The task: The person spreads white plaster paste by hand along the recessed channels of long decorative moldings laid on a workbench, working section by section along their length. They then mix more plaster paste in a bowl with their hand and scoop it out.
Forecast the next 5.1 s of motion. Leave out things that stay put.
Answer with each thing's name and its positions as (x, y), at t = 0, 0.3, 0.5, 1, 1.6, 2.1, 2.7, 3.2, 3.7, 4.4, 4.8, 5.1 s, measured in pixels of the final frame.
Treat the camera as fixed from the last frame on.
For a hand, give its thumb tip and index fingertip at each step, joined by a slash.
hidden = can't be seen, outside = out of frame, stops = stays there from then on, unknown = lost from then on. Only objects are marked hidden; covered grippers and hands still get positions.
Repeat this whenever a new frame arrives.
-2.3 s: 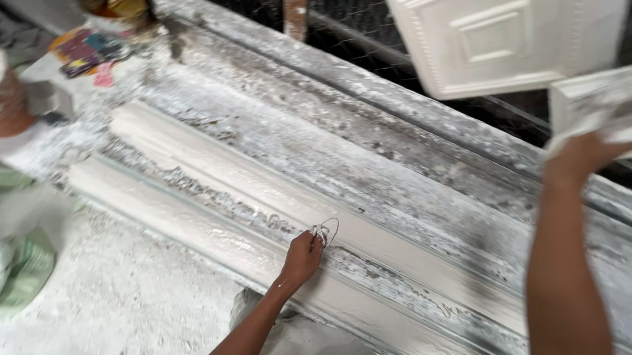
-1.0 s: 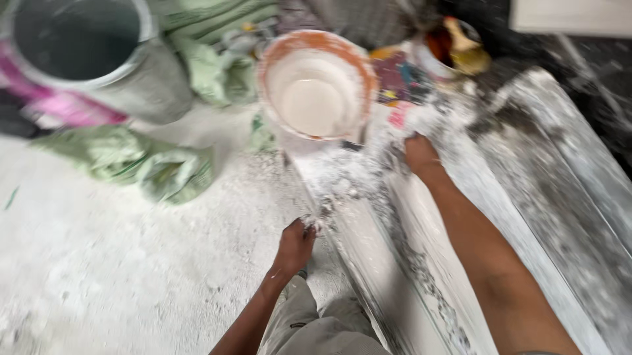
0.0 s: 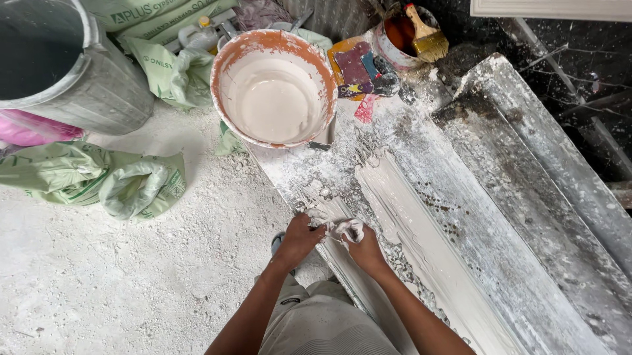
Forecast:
thin string loop: (333, 229) (322, 201) (317, 196) (314, 194) (334, 216) (325, 207) (319, 209) (316, 199) stops
left hand: (324, 228)/(320, 226) (320, 206)/(320, 203) (314, 197)/(310, 191) (310, 191)/(305, 186) (313, 202)/(308, 198) (307, 202)/(298, 196) (303, 237)/(300, 236) (314, 242)/(306, 236) (330, 263)/(323, 252) (313, 232)/(307, 221) (347, 265)/(344, 244) (361, 270)/(367, 244)
right hand: (342, 235)/(342, 227) (318, 223)/(326, 202) (309, 219)/(325, 198) (318, 202)/(323, 198) (359, 219)/(352, 215) (336, 223)/(346, 229) (335, 227)/(345, 224) (345, 240)/(352, 235) (387, 324)/(395, 306) (328, 258)/(348, 242) (390, 334)/(414, 321) (395, 321)/(402, 307)

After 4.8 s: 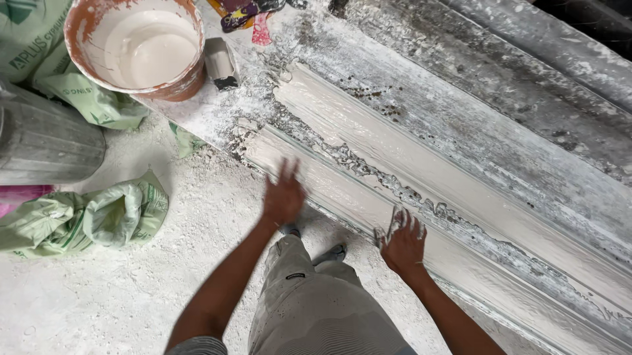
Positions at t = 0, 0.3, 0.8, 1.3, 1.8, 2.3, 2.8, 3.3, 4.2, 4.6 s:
thin string loop: (279, 69) (279, 69) (279, 69) (285, 78) (284, 72) (281, 81) (294, 87) (299, 95) (285, 75) (283, 74)
left hand: (308, 186)/(301, 169) (320, 183)/(317, 159) (272, 168)/(265, 171) (281, 89)/(279, 86) (281, 80)/(276, 81) (281, 98)/(275, 103) (281, 90)/(276, 95) (284, 100)/(278, 99) (296, 116)/(296, 113) (305, 125)/(300, 117)
right hand: (379, 233)/(398, 213) (378, 219)/(381, 206) (311, 185)/(318, 170) (357, 168)/(358, 158) (299, 92)/(299, 82) (288, 111)/(299, 95) (320, 96)/(321, 93) (336, 113)/(339, 116) (339, 118)/(340, 118) (391, 164)/(393, 158)

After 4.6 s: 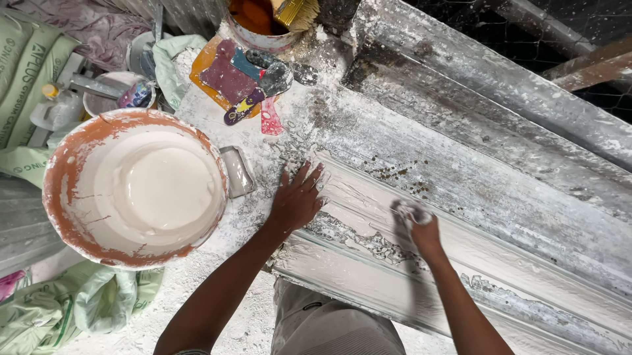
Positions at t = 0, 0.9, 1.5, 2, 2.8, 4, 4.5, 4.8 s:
left hand: (322, 201)/(315, 190) (320, 200)/(309, 202) (306, 193)/(296, 192) (308, 191)/(300, 190) (382, 230)/(377, 206) (382, 277)/(373, 273) (328, 280)/(322, 283) (304, 264)/(294, 258)
right hand: (408, 216)/(407, 208) (461, 263)/(473, 242) (328, 207)/(332, 177) (331, 205)/(343, 182) (505, 269)/(503, 256) (417, 233)/(418, 207) (329, 189)/(335, 167) (282, 166)/(284, 144)

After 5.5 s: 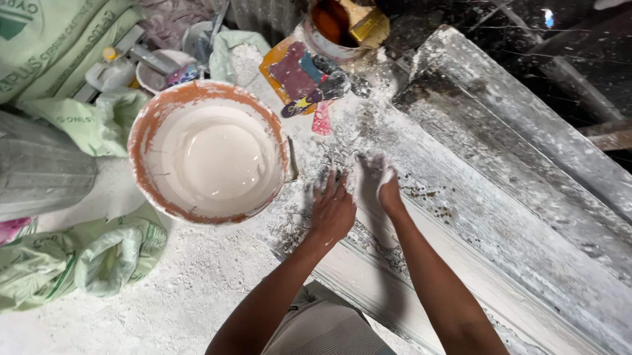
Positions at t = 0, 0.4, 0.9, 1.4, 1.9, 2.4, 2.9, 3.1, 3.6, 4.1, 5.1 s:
orange plaster bucket: (208, 151) (208, 151) (208, 151) (208, 151) (208, 151) (233, 131) (244, 158) (250, 174) (259, 171) (258, 168) (265, 170)
left hand: (351, 205)/(344, 199) (361, 202)/(351, 188) (339, 199)/(331, 198) (327, 233)/(317, 220) (236, 227)/(215, 218) (197, 166)/(186, 172) (224, 207)/(216, 211) (199, 199)/(188, 203) (186, 171)/(185, 173) stops
right hand: (383, 161)/(372, 155) (387, 178)/(383, 165) (336, 185)/(353, 171) (435, 247)/(446, 228) (331, 172)/(324, 149) (262, 174)/(263, 152) (234, 187)/(228, 151) (265, 200)/(257, 177) (279, 186)/(271, 179) (275, 172)/(270, 170) (276, 165)/(275, 161)

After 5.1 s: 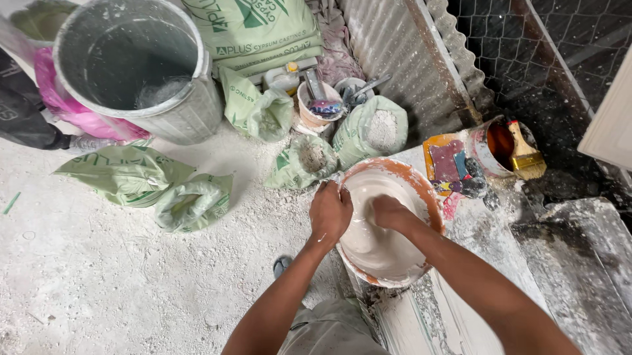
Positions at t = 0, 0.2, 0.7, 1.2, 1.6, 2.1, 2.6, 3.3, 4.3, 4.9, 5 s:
orange plaster bucket: (387, 222) (387, 223) (383, 223) (380, 222) (384, 227) (384, 227) (386, 230) (392, 238) (392, 231) stops
left hand: (343, 190)/(339, 193) (343, 191)/(337, 195) (350, 193)/(340, 183) (366, 205)/(357, 199) (336, 175)/(334, 163) (314, 168)/(311, 167) (345, 201)/(338, 199) (348, 206)/(344, 203) (345, 199)/(341, 199) stops
right hand: (378, 220)/(378, 216) (366, 225)/(364, 222) (383, 193)/(375, 188) (380, 193)/(373, 187) (365, 212)/(374, 198) (370, 229)/(371, 228) (370, 220)/(371, 222) (348, 249)/(353, 247) (359, 240)/(364, 238) (366, 221)/(373, 227) (360, 209)/(367, 215)

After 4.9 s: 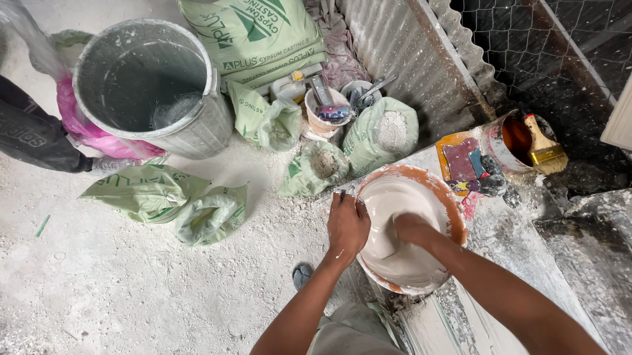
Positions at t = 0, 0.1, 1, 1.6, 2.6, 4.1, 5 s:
orange plaster bucket: (409, 229) (408, 229) (408, 230) (407, 230) (405, 229) (401, 232) (391, 208)
left hand: (358, 203)/(355, 207) (358, 203)/(354, 205) (358, 203)/(355, 207) (357, 202)/(354, 207) (356, 203)/(352, 204) (353, 207)/(352, 205) (344, 206)/(339, 206)
right hand: (382, 224)/(390, 230) (375, 212)/(382, 218) (388, 224)/(393, 226) (371, 220)/(376, 221) (368, 224)/(374, 227) (400, 221)/(405, 211) (358, 219)/(364, 219)

